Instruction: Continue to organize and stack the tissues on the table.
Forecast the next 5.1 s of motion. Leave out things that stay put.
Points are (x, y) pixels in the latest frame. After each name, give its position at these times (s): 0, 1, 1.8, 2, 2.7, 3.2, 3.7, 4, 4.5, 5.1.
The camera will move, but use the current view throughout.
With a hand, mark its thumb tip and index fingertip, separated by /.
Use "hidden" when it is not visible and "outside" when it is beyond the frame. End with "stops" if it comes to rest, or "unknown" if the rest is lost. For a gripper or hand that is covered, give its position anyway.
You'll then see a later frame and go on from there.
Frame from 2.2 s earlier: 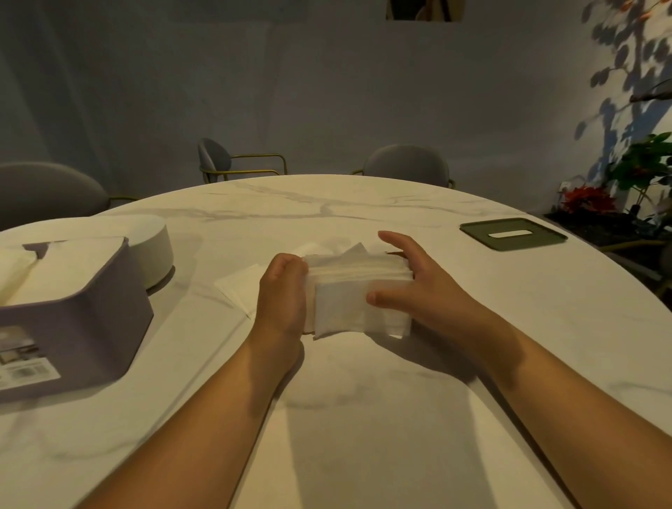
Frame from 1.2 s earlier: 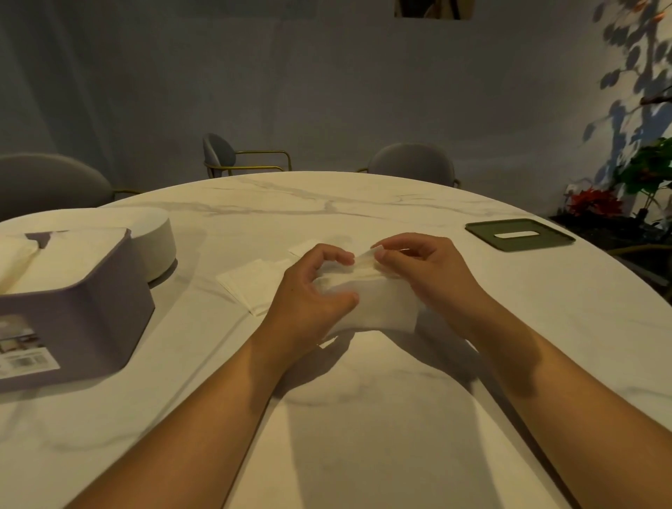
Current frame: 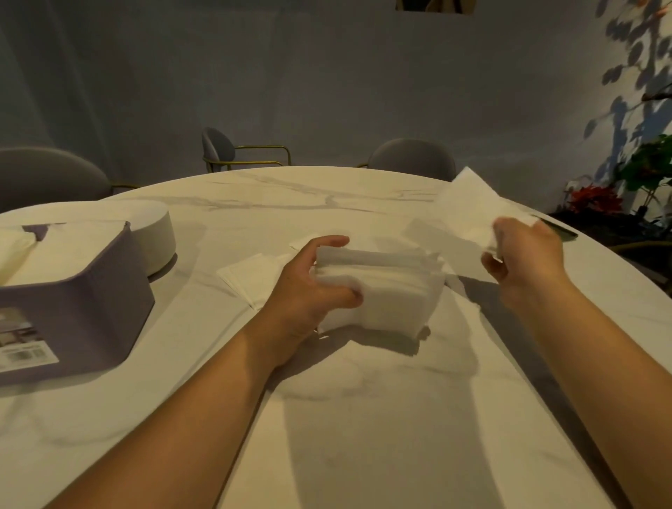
thick stack of white tissues: (378, 296) (368, 290) (362, 285) (361, 285) (385, 310) (361, 285) (371, 287) (371, 285) (379, 303) (385, 307)
left hand: (369, 300)/(356, 240) (357, 291)/(336, 255) (349, 288)/(335, 240) (355, 293)/(342, 240) (374, 318)/(361, 247) (354, 268)/(327, 237) (362, 282)/(335, 221) (365, 286)/(339, 228) (366, 304)/(364, 260) (375, 311)/(366, 267)
right hand: (491, 222)/(494, 212) (410, 269)/(401, 266) (414, 262)/(411, 250) (459, 235)/(453, 229) (387, 293)/(383, 291) (377, 279)/(375, 247) (400, 231)/(393, 228) (395, 235)/(390, 227) (458, 244)/(463, 227) (387, 277)/(376, 277)

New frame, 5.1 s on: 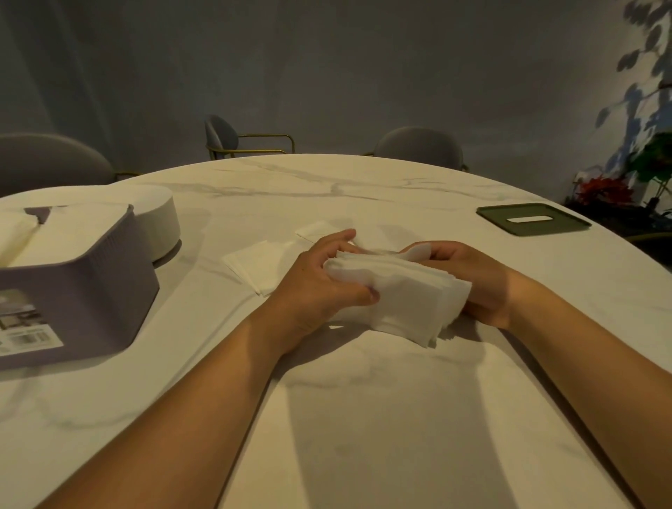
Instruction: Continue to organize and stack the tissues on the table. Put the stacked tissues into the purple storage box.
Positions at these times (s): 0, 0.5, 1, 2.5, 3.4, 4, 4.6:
thick stack of white tissues: (395, 294) (376, 271) (378, 266) (80, 210) (106, 228) (116, 221) (118, 213)
left hand: (384, 297)/(375, 253) (365, 277)/(343, 214) (365, 269)/(335, 217) (43, 206)/(32, 168) (77, 254)/(106, 210) (77, 185)/(100, 174) (89, 196)/(94, 145)
right hand: (397, 263)/(386, 263) (389, 273)/(387, 233) (395, 247)/(401, 217) (58, 200)/(101, 160) (102, 247)/(105, 208) (96, 181)/(124, 157) (105, 157)/(124, 156)

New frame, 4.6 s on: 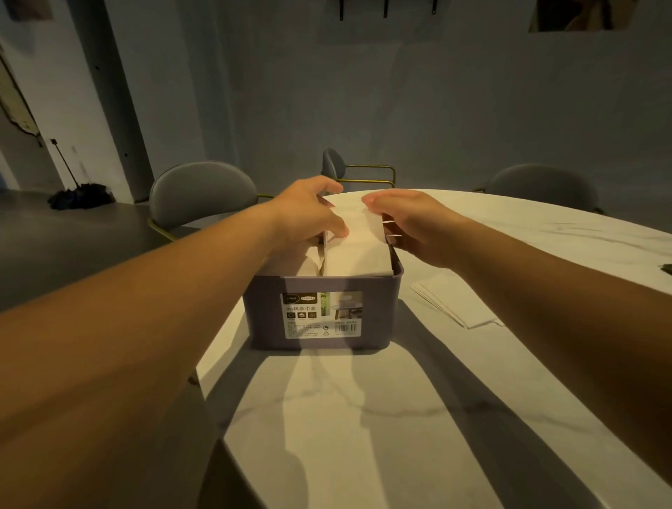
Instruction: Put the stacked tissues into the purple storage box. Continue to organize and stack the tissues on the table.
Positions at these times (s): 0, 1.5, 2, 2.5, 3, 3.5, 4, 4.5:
thick stack of white tissues: (355, 244) (356, 244) (354, 253) (352, 261) (360, 262) (372, 254) stops
thin pile of white tissues: (457, 300) (457, 300) (457, 300) (457, 300) (457, 300) (457, 300) (472, 296) (547, 276)
left hand: (349, 230)/(347, 191) (347, 216)/(344, 209) (356, 253)/(350, 237) (352, 266)/(345, 253) (351, 270)/(347, 254) (436, 221)/(429, 209) (440, 272)/(442, 271) (460, 269)/(450, 272)
right hand: (362, 202)/(362, 199) (344, 212)/(343, 194) (352, 263)/(347, 236) (351, 269)/(350, 258) (355, 270)/(348, 254) (481, 288)/(474, 286) (480, 313)/(464, 309) (546, 275)/(580, 267)

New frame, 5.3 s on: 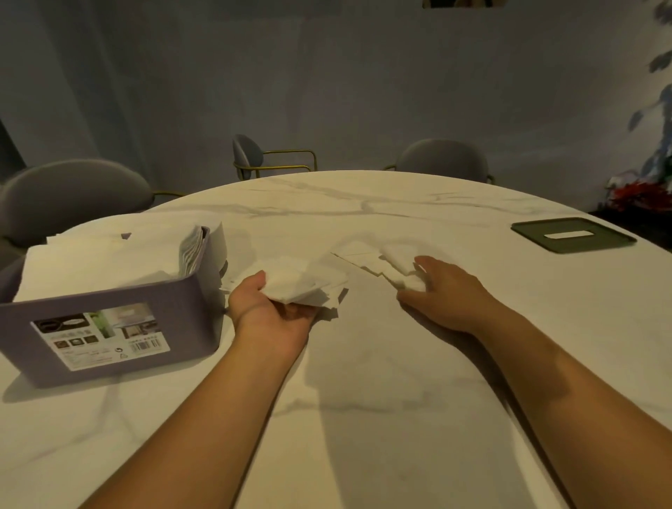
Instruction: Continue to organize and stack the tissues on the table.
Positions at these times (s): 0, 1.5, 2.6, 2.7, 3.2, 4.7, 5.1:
thin pile of white tissues: (289, 283) (365, 304) (360, 293) (356, 302) (338, 275) (321, 280) (314, 281)
left hand: (274, 269)/(295, 257) (348, 274)/(371, 272) (359, 298)/(358, 272) (356, 288)/(367, 272) (327, 267)/(330, 252) (315, 272)/(327, 262) (303, 255)/(316, 252)
right hand: (396, 290)/(410, 264) (432, 232)/(413, 220) (380, 237)/(392, 225) (333, 250)/(356, 239) (383, 266)/(374, 276) (373, 238)/(365, 238) (385, 265)/(383, 257)

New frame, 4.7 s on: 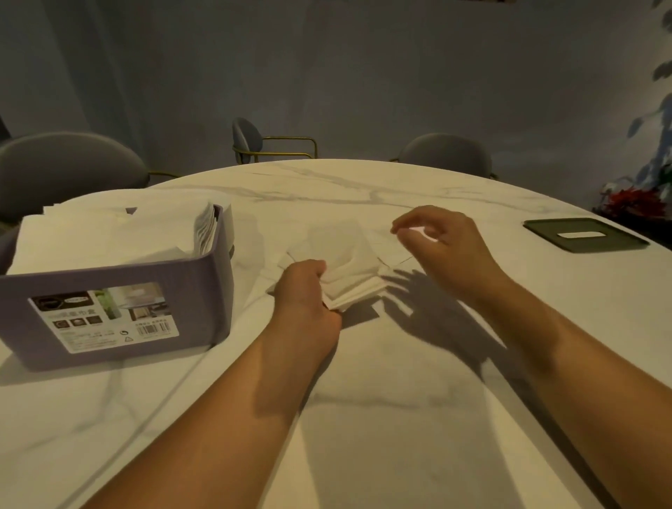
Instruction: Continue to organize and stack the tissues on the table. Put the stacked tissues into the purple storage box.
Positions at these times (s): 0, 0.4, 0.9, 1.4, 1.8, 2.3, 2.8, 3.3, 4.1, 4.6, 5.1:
thin pile of white tissues: (338, 268) (331, 269) (358, 286) (394, 233) (406, 274) (410, 283) (417, 286) (430, 253) (55, 191) (65, 230) (101, 247)
left hand: (331, 260)/(343, 250) (320, 241)/(332, 238) (360, 240)/(378, 253) (382, 259)/(361, 230) (397, 287)/(374, 222) (396, 279)/(398, 236) (405, 293)/(393, 218) (422, 265)/(387, 217) (11, 170)/(20, 165) (45, 208)/(59, 175) (66, 265)/(93, 242)
right hand: (396, 226)/(387, 226) (401, 257)/(398, 248) (366, 276)/(347, 270) (421, 248)/(433, 219) (422, 264)/(438, 219) (427, 257)/(431, 227) (422, 271)/(453, 207) (448, 210)/(452, 188) (54, 195)/(108, 166) (39, 210)/(74, 177) (84, 264)/(94, 225)

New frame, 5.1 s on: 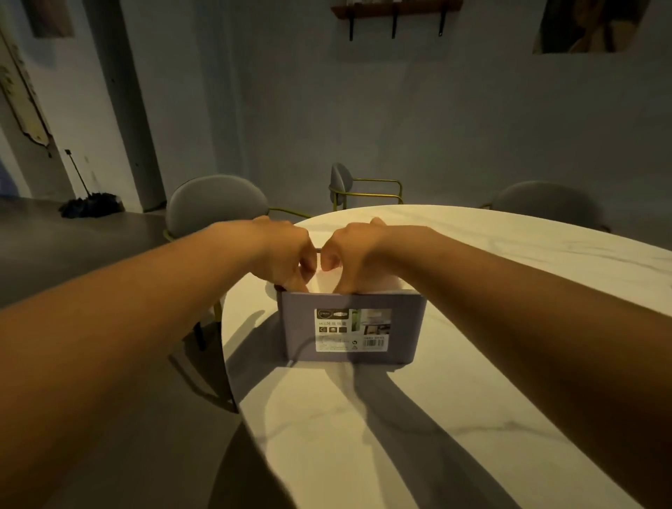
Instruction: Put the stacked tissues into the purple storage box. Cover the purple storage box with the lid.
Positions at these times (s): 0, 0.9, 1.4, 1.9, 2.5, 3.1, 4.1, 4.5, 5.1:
green slotted lid: outside outside outside (650, 311) (603, 289) (354, 237) (351, 266) (350, 267) (345, 263)
left hand: (309, 289)/(314, 273) (588, 302)/(583, 303) (580, 279)/(562, 294) (586, 297)/(569, 296) (532, 229)/(523, 218) (281, 219)/(285, 208) (311, 242)/(316, 225) (325, 235)/(320, 243) (319, 223)/(322, 236)
right hand: (322, 289)/(317, 261) (671, 332)/(660, 334) (631, 324)/(640, 332) outside (636, 293)/(632, 304) (426, 219)/(415, 233) (355, 244)/(365, 249) (352, 234)/(367, 238) (349, 229)/(367, 243)

